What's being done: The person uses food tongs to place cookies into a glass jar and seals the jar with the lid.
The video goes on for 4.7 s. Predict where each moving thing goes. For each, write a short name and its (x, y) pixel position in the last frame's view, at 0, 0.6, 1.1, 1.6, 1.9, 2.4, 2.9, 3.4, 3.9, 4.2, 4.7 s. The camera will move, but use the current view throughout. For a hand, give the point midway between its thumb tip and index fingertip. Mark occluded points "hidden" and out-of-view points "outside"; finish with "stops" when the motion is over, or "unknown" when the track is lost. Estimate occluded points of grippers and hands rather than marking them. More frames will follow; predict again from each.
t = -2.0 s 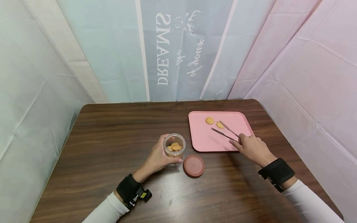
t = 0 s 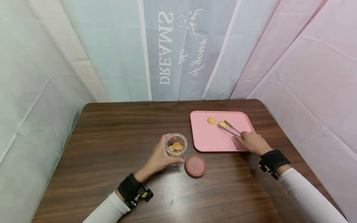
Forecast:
metal food tongs: (238, 133) (237, 133) (238, 132) (238, 132) (239, 132) (238, 132) (236, 132) (231, 132) (226, 133) (222, 136) (214, 141)
golden swirl cookie: (223, 124) (222, 124) (223, 124) (223, 123) (223, 123) (222, 121) (219, 121) (213, 122) (207, 123) (201, 126) (191, 132)
right hand: (242, 140) (241, 140) (242, 139) (243, 140) (244, 140) (244, 140) (242, 139) (237, 140) (233, 143) (229, 146) (222, 150)

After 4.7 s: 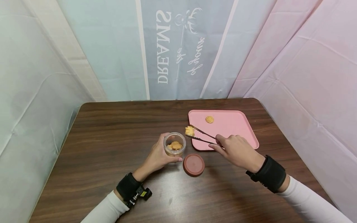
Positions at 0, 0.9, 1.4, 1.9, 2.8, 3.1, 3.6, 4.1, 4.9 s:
metal food tongs: (212, 140) (202, 146) (206, 143) (213, 136) (227, 128) (230, 127) (232, 126) (232, 127) (229, 128)
golden swirl cookie: (190, 131) (178, 140) (171, 147) stops
right hand: (220, 149) (211, 154) (211, 150) (218, 143) (232, 135) (235, 134) (237, 134) (237, 135) (233, 135)

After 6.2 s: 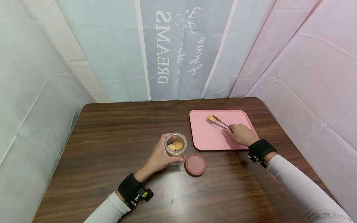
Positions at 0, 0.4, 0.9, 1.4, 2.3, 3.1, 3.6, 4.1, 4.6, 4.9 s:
metal food tongs: (227, 127) (227, 127) (228, 126) (228, 127) (218, 131) (206, 142) (200, 146) (202, 145) (213, 141) (218, 138)
round golden swirl cookie: (211, 118) (212, 118) (211, 117) (210, 117) (196, 122) (182, 135) (176, 141) (178, 145) stops
right hand: (232, 134) (232, 133) (233, 133) (233, 133) (226, 139) (215, 150) (209, 154) (210, 152) (219, 149) (224, 146)

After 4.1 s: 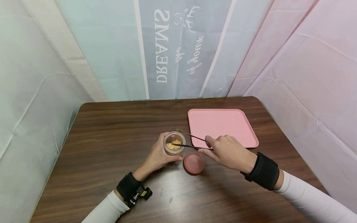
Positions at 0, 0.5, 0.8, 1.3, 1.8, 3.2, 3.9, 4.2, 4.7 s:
metal food tongs: (201, 144) (212, 140) (217, 137) (224, 135) (229, 136) (235, 139) stops
right hand: (209, 151) (218, 147) (222, 144) (229, 143) (234, 144) (240, 144) (241, 143) (241, 144) (242, 147)

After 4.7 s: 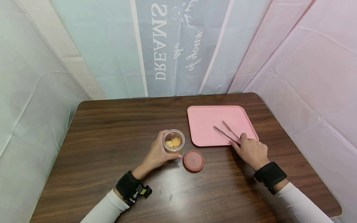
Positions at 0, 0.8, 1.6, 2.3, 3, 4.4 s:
round reddish-brown jar lid: (194, 161) (194, 161) (192, 162) (199, 155) (179, 138) (171, 141)
right hand: (242, 144) (214, 145) (191, 165) (197, 155) (177, 141) (171, 147)

